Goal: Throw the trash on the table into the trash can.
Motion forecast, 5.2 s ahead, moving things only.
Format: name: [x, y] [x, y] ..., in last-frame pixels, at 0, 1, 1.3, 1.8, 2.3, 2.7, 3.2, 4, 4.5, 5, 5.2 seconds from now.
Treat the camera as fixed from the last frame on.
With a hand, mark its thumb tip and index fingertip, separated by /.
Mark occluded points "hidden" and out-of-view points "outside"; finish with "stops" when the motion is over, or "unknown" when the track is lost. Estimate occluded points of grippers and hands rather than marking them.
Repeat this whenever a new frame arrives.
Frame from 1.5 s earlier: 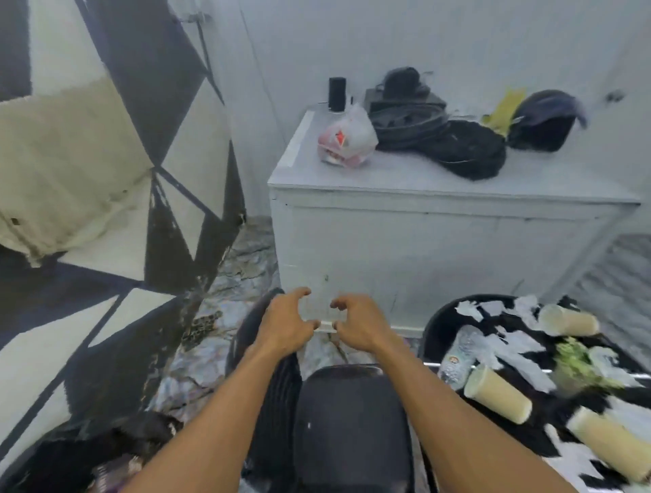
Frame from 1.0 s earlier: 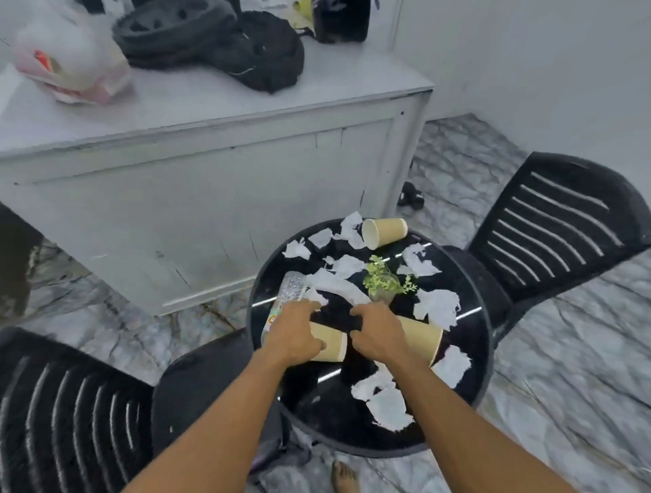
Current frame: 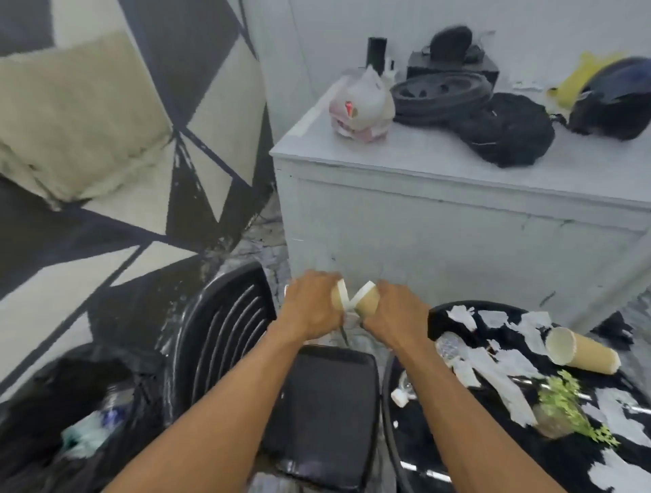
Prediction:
tan paper cup: [339, 296] outside [2, 405] [15, 418] [28, 432] [28, 432] [28, 432] [28, 432] [28, 432] [28, 432] hidden
tan paper cup: [366, 299] [37, 374] [60, 391] [65, 409] [70, 426] stops
tan paper cup: [582, 352] [582, 352] [582, 352] [582, 352] [582, 352] [582, 352] [582, 352] [540, 341] [424, 289] [128, 286] [27, 339]
clear plastic bottle with label: [444, 353] [444, 353] [444, 353] [444, 353] [444, 353] [444, 353] [447, 347] [453, 337] [381, 284] [8, 312] outside
left hand: [342, 315]/[340, 295] outside outside outside [116, 308]/[125, 284] [331, 352]/[344, 312] [472, 357]/[472, 337] [448, 357]/[447, 318] [376, 307]/[373, 260] [53, 331]/[30, 284] outside
right hand: [365, 316]/[377, 295] outside outside/[21, 344] outside [129, 301]/[137, 279] [351, 365]/[360, 339] [533, 353]/[529, 328] [552, 350]/[551, 323] [427, 309]/[427, 281] [110, 319]/[102, 274] [7, 368]/outside

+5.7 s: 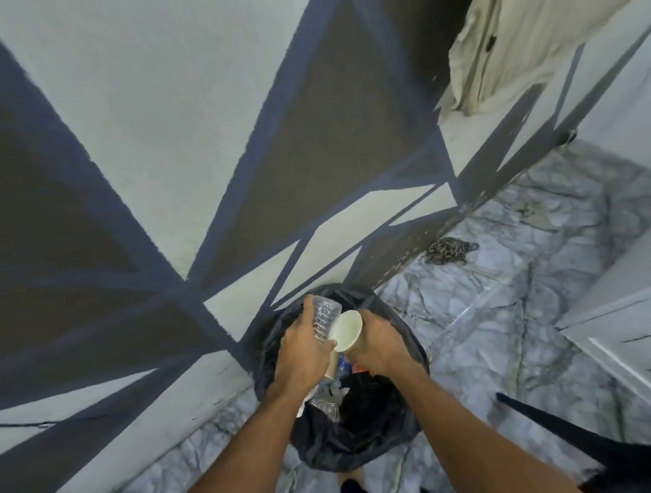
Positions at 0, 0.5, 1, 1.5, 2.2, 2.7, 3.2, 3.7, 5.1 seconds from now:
tan paper cup: [347, 330] [348, 331] hidden hidden hidden hidden hidden hidden [372, 369]
clear plastic bottle with label: [323, 320] [297, 345] [302, 349] stops
bunch of white tissue scraps: hidden hidden hidden hidden hidden hidden outside outside [368, 396]
left hand: [330, 342]/[307, 293] [326, 355]/[322, 316] [425, 403]/[425, 357] unknown
right hand: [343, 356]/[352, 318] [350, 348]/[349, 329] [441, 393]/[431, 364] unknown

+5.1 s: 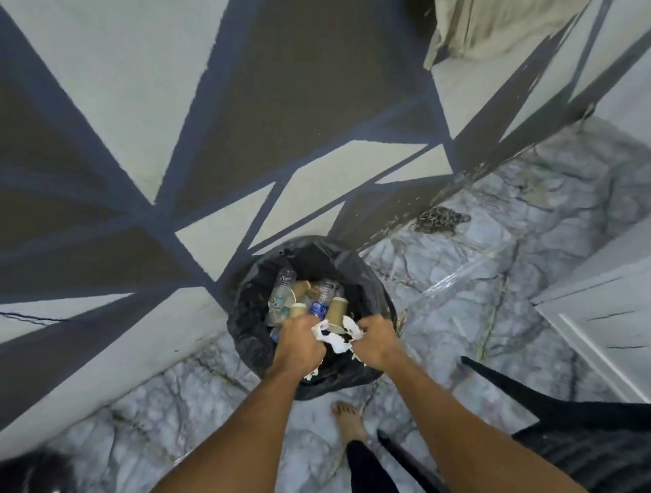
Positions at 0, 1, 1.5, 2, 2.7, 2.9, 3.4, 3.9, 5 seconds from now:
bunch of white tissue scraps: [352, 328] [336, 345] hidden hidden hidden hidden hidden hidden hidden
left hand: [320, 344]/[324, 335] [318, 356]/[321, 338] outside/[465, 487] unknown
right hand: [356, 346]/[353, 345] [340, 357]/[337, 338] outside/[471, 460] unknown

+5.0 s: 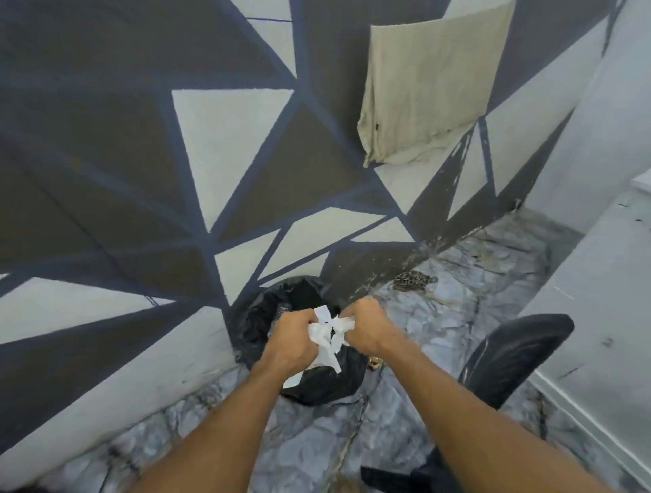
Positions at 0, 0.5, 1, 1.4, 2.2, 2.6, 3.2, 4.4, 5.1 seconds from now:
bunch of white tissue scraps: [322, 342] [304, 323] [305, 328] [288, 327] stops
bunch of white tissue scraps: [342, 328] [317, 320] [315, 325] [303, 328] stops
clear bottle with white cap: hidden hidden hidden hidden hidden hidden hidden outside [251, 320]
tan paper cup: hidden hidden hidden hidden hidden hidden hidden outside [262, 283]
left hand: [312, 343]/[318, 337] [296, 330]/[301, 324] [306, 345]/[303, 338] [252, 358]/[250, 351] unknown
right hand: [354, 335]/[342, 331] [321, 329]/[319, 323] [319, 338]/[320, 331] [269, 349]/[265, 344] unknown

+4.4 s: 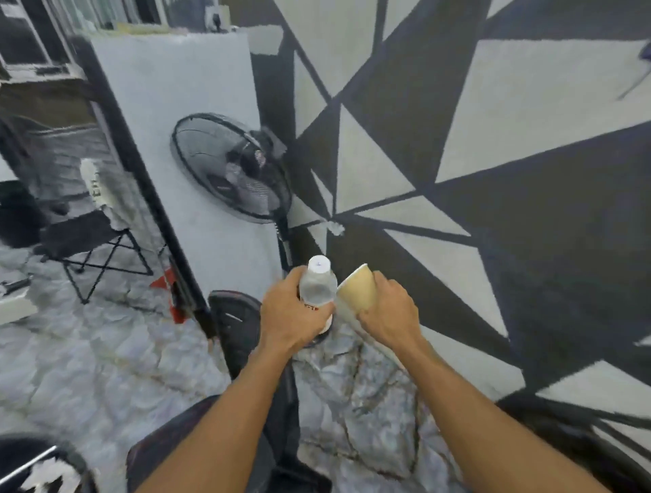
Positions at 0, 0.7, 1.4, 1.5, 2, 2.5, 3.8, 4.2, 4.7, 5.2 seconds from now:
clear bottle with white cap: [318, 284] [567, 452] [547, 483] [559, 477] stops
tan paper cup: [358, 290] outside outside outside outside stops
tan paper cup: outside outside outside outside outside outside outside outside outside [370, 275]
crushed colorful drink can: outside outside outside outside outside outside outside outside [60, 329] [396, 268]
left hand: [337, 303]/[318, 276] outside/[636, 439] [629, 464]/[619, 427] [622, 459]/[613, 428] [461, 372]/[455, 350] [134, 388]/[119, 356] outside outside outside [382, 289]/[356, 246]
right hand: [360, 313]/[372, 285] outside outside outside [475, 372]/[469, 357] [150, 385]/[141, 366] outside outside [33, 362]/[33, 339] [405, 291]/[410, 274]

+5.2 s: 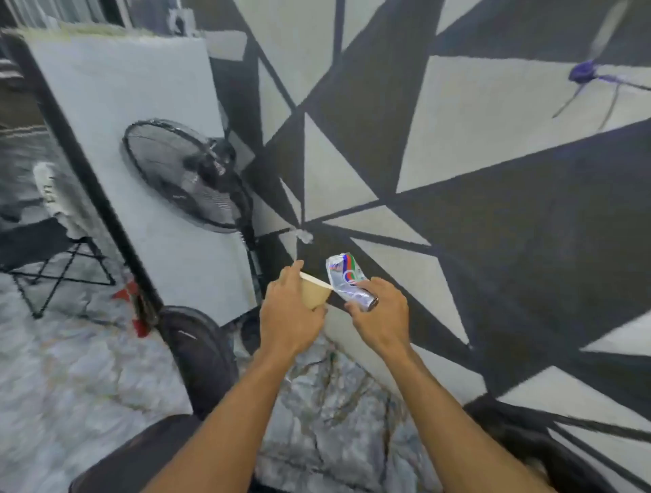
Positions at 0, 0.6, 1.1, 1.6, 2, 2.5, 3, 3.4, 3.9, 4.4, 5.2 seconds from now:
tan paper cup: [314, 291] [547, 419] [570, 455] [577, 461] [575, 491] hidden hidden hidden hidden hidden hidden
crushed colorful drink can: [350, 281] [595, 485] outside outside outside outside hidden hidden hidden hidden hidden
left hand: [326, 305]/[300, 262] [556, 440]/[546, 384] [581, 473]/[567, 422] [586, 478]/[566, 421] [563, 467]/[552, 430] [436, 392]/[426, 361] [122, 432]/[97, 397] outside outside outside outside
right hand: [350, 307]/[357, 288] [598, 485]/[609, 487] outside outside outside [454, 393]/[444, 380] [135, 414]/[119, 399] outside outside outside [14, 433]/[19, 422]

